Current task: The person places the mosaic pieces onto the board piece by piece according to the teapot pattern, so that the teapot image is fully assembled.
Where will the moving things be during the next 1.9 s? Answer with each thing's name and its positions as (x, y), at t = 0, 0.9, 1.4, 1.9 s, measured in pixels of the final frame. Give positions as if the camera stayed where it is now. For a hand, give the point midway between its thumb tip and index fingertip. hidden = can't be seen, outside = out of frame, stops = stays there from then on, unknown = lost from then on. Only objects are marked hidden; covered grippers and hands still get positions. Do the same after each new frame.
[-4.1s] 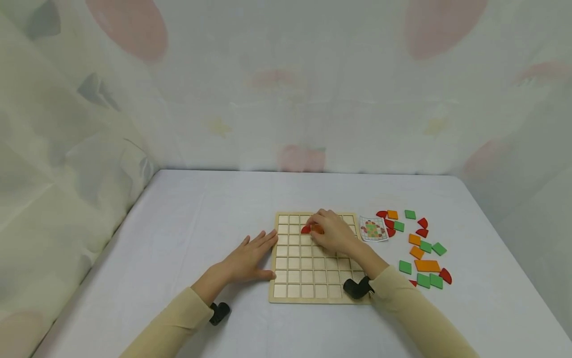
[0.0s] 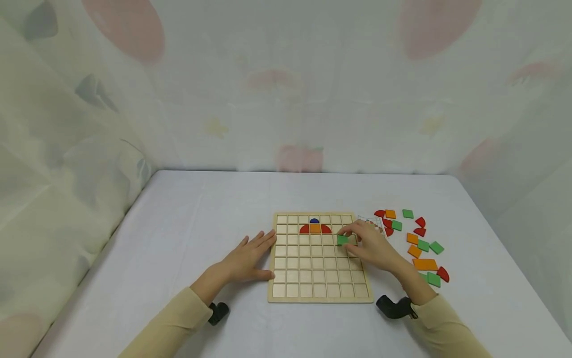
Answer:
green square tile: (343, 240) (319, 238) (316, 239) hidden
right hand: (335, 243) (311, 240) (309, 240) unknown

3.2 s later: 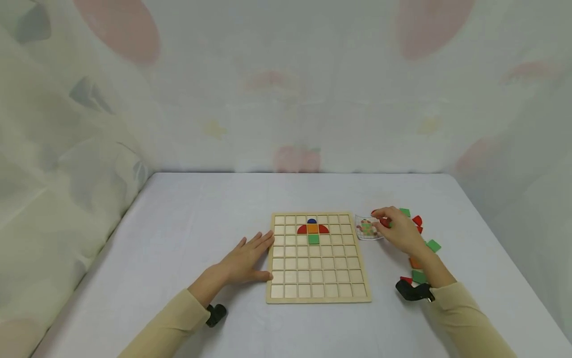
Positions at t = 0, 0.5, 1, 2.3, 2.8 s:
green square tile: hidden (396, 221) (394, 224) (376, 218) (348, 219)
right hand: (369, 222) (388, 222) (389, 225) (371, 221) (341, 221)

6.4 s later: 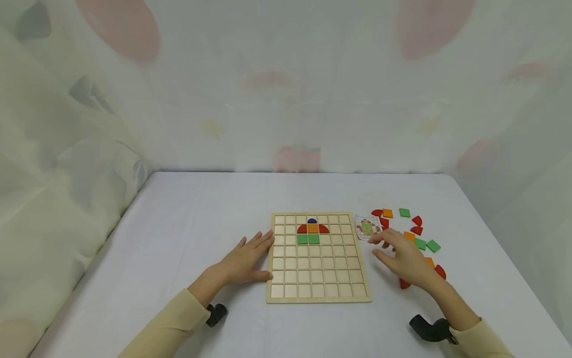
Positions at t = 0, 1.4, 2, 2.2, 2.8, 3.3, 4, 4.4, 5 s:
green square tile: hidden (419, 276) (419, 275) (416, 271) (387, 253) (356, 243) (334, 239) (329, 239) (326, 238)
right hand: (366, 250) (413, 281) (411, 279) (408, 274) (380, 256) (349, 248) (326, 241) (321, 240) (319, 240)

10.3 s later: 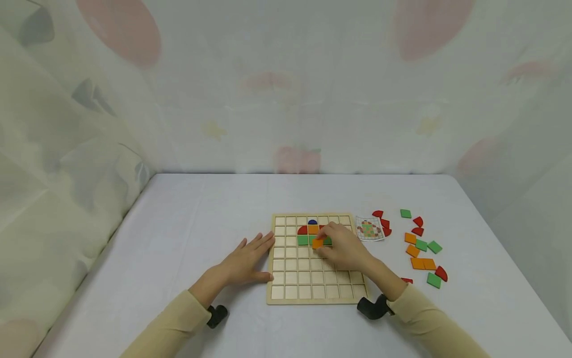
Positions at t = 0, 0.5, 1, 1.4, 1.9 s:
orange square tile: (317, 244) (305, 250) stops
right hand: (311, 247) (298, 253) stops

